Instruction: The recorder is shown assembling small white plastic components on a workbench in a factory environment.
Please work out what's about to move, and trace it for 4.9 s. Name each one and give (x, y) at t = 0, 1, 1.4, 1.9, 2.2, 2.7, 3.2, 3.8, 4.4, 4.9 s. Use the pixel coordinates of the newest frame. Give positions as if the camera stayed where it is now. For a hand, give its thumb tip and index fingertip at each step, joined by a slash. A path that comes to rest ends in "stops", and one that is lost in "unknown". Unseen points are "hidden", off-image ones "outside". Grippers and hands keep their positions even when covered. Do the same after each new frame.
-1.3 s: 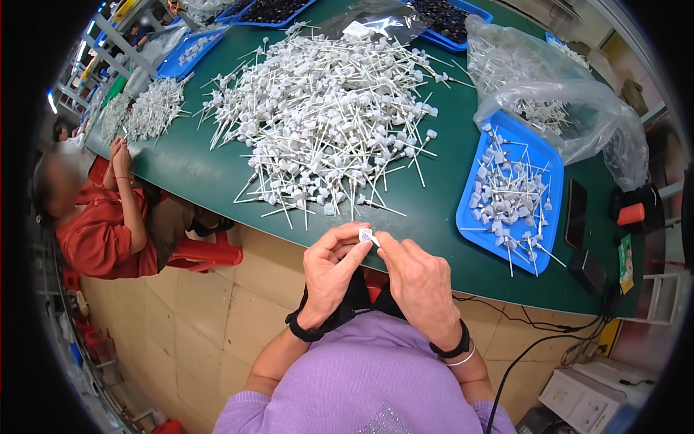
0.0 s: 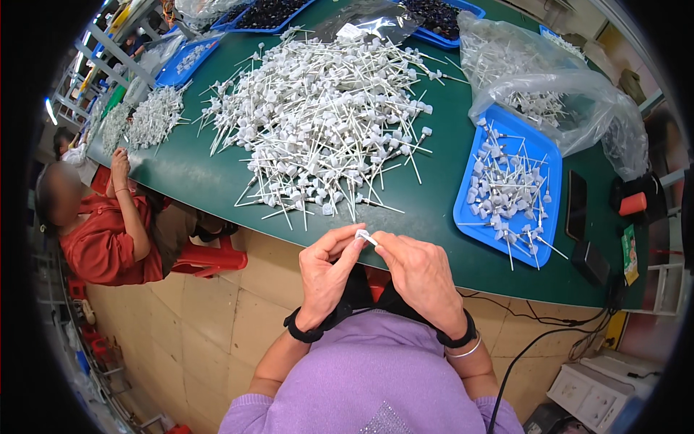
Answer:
white-tipped tweezers: (373, 241) (374, 236) (374, 236) (374, 238) (372, 239) (386, 235) (376, 234) (378, 239) (435, 239) (417, 236)
left hand: (359, 242)/(360, 224) (361, 238)/(356, 222) (362, 239)/(356, 223) (360, 238)/(359, 221) (359, 238)/(360, 223) (361, 230)/(365, 218) (363, 230)/(367, 213) (364, 238)/(368, 222) (354, 195)/(361, 184) (375, 222)/(369, 207)
right hand: (378, 249)/(378, 240) (378, 248)/(382, 232) (379, 248)/(382, 237) (379, 246)/(376, 233) (379, 244)/(369, 244) (393, 242)/(388, 238) (389, 245)/(385, 237) (394, 251)/(393, 239) (440, 250)/(441, 238) (420, 247)/(420, 231)

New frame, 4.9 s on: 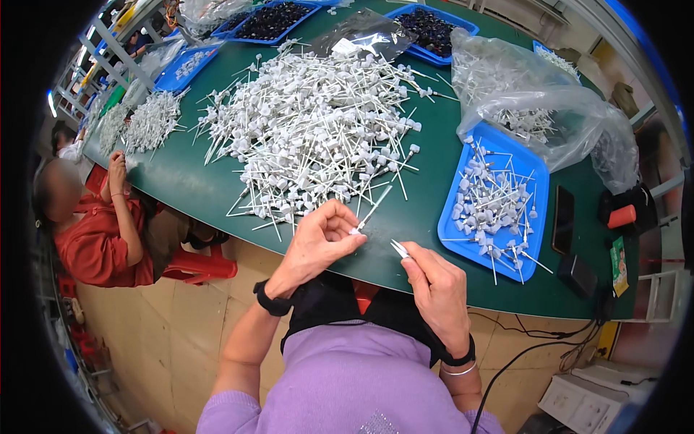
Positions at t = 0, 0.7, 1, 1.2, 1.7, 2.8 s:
white-tipped tweezers: (401, 251) (370, 245) stops
white plastic component with stem: (364, 220) (356, 233) (359, 237) stops
right hand: (403, 261)/(404, 246) (375, 258)/(375, 241) (373, 257)/(375, 244) stops

